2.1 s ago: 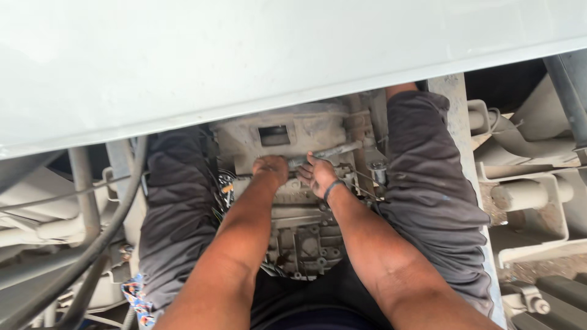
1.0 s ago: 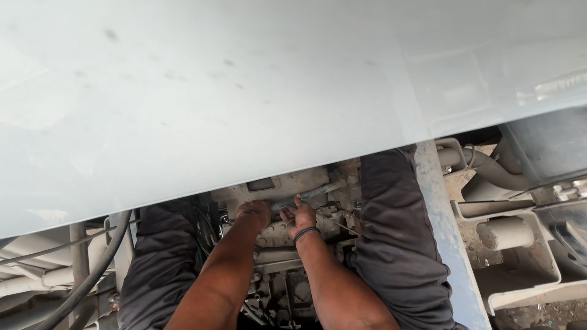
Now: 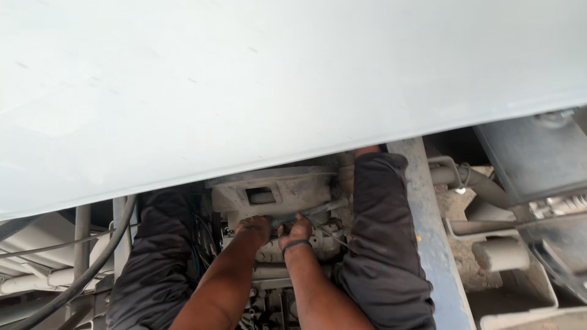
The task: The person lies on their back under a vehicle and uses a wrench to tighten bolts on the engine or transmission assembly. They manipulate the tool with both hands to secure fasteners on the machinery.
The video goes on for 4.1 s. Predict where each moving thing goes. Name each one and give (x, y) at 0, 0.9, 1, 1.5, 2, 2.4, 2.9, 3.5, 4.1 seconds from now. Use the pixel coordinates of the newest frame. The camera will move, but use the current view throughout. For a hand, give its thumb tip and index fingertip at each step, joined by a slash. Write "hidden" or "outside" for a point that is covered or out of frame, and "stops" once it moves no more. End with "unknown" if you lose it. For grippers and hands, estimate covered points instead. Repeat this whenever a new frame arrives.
left hand: (261, 230)/(259, 230) (265, 223)/(265, 221) (266, 221)/(264, 222) (267, 227)/(268, 221) (266, 226)/(265, 223) (267, 223)/(266, 219) (265, 224)/(268, 217) stops
right hand: (301, 216)/(297, 215) (304, 205)/(298, 214) (303, 204)/(296, 211) (300, 201)/(294, 206) (297, 203)/(293, 207) (297, 203)/(294, 205) stops

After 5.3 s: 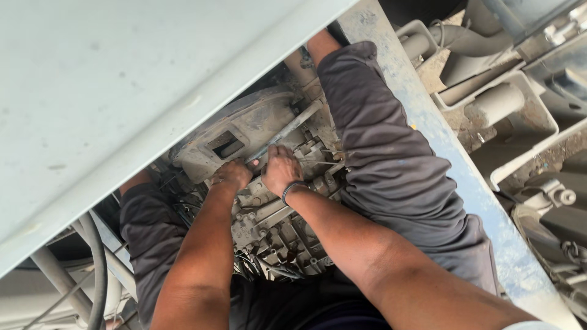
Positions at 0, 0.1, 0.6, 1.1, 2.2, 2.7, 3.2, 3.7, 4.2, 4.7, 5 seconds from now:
grey metal gearbox with shift linkage rod: (260, 194) (259, 195) (263, 191) (262, 177) (277, 184) stops
left hand: (251, 164)/(240, 165) (251, 166)/(241, 167) (257, 163)/(241, 167) (243, 181)/(230, 170) (261, 187)/(236, 180) (256, 185)/(237, 180) (250, 185)/(237, 182) stops
right hand: (268, 169)/(273, 149) (275, 172)/(272, 138) (272, 180)/(272, 138) (274, 187)/(280, 176) (299, 206)/(303, 190) (292, 212)/(295, 198) (291, 214)/(297, 199) (290, 215)/(296, 201) (288, 214)/(294, 200) stops

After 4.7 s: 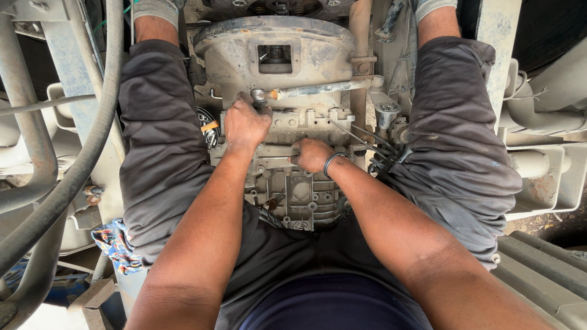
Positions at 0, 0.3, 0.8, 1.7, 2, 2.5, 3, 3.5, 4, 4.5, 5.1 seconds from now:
grey metal gearbox with shift linkage rod: (286, 124) (287, 122) (286, 122) (284, 123) (282, 122) (278, 124) (277, 132) (259, 133) (256, 141) (270, 148) (267, 154)
left hand: (266, 109)/(250, 101) (267, 109)/(249, 101) (265, 107)/(250, 101) (266, 106)/(251, 101) (265, 106)/(248, 100) (263, 95)/(241, 90) (266, 87)/(257, 90) (259, 101)/(253, 97) (255, 108)/(252, 109) (262, 123)/(253, 119) (261, 126)/(256, 125)
right hand: (288, 161)/(296, 147) (288, 160)/(296, 147) (288, 159)/(296, 147) (287, 155)/(294, 145) (285, 151)/(294, 144) (282, 147)/(291, 141) (300, 96)/(293, 99) (295, 74)/(282, 83) (282, 86)/(276, 92) (286, 102)/(282, 107) (286, 105)/(281, 111)

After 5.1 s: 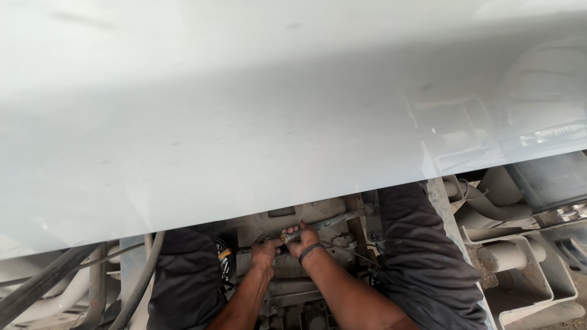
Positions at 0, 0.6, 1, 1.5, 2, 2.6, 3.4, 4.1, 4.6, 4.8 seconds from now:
grey metal gearbox with shift linkage rod: (287, 266) (287, 257) (287, 258) (286, 254) (280, 243) (281, 249) (279, 246) (279, 235) (295, 233) (303, 225)
left hand: (282, 241)/(278, 240) (281, 233)/(276, 230) (283, 233)/(275, 233) (283, 230)/(281, 230) (282, 222)/(279, 220) (280, 222)/(279, 220) (268, 211)/(271, 219) (283, 218)/(273, 207) (291, 209)/(282, 200) (292, 205)/(278, 198)
right hand: (303, 222)/(298, 227) (303, 213)/(299, 218) (304, 214)/(300, 218) (306, 211)/(302, 215) (305, 203)/(301, 207) (305, 197)/(300, 199) (313, 187)/(300, 184) (307, 192)/(303, 193) (325, 198)/(320, 196) (343, 216)/(335, 215)

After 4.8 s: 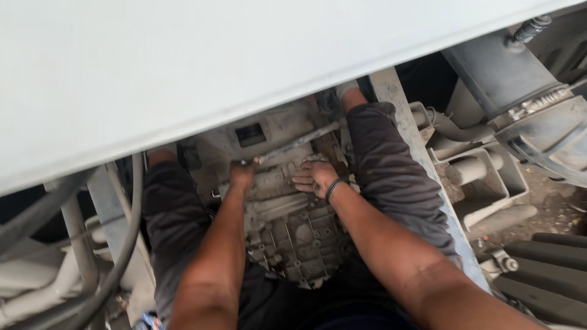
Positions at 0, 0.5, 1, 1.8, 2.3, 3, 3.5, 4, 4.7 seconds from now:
left hand: (260, 164)/(245, 162) (292, 198)/(276, 184) (274, 312)/(264, 283) outside/(183, 320) outside/(176, 325) outside (262, 202)/(248, 182) (272, 192)/(243, 170) (275, 199)/(250, 170)
right hand: (307, 162)/(300, 164) (315, 258)/(312, 258) (318, 294)/(324, 289) outside/(328, 317) outside/(325, 319) outside/(322, 313) (319, 308)/(319, 286) (305, 228)/(312, 215) (349, 172)/(368, 158)

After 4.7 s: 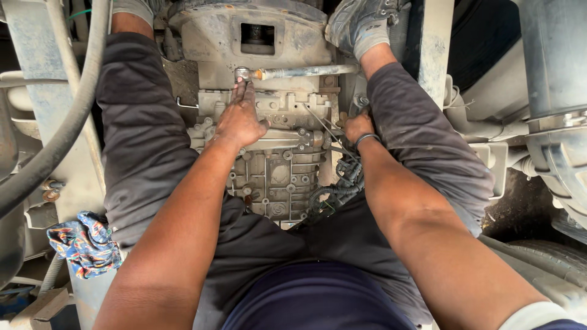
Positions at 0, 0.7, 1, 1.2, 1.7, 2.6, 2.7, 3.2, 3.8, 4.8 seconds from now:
left hand: (267, 124)/(245, 80) (266, 127)/(246, 83) (266, 128)/(246, 85) (264, 127)/(243, 85) (258, 131)/(243, 89) (264, 121)/(247, 90) (262, 121)/(246, 90) (255, 134)/(235, 106) (217, 182)/(197, 138) (222, 182)/(221, 158)
right hand: (344, 120)/(367, 112) (348, 125)/(353, 118) (352, 124)/(355, 123) (352, 121)/(356, 120) (348, 109)/(359, 110) (512, 109)/(520, 95) (512, 131)/(519, 119) (333, 210)/(334, 190) (320, 240)/(324, 218) (322, 249)/(323, 224)

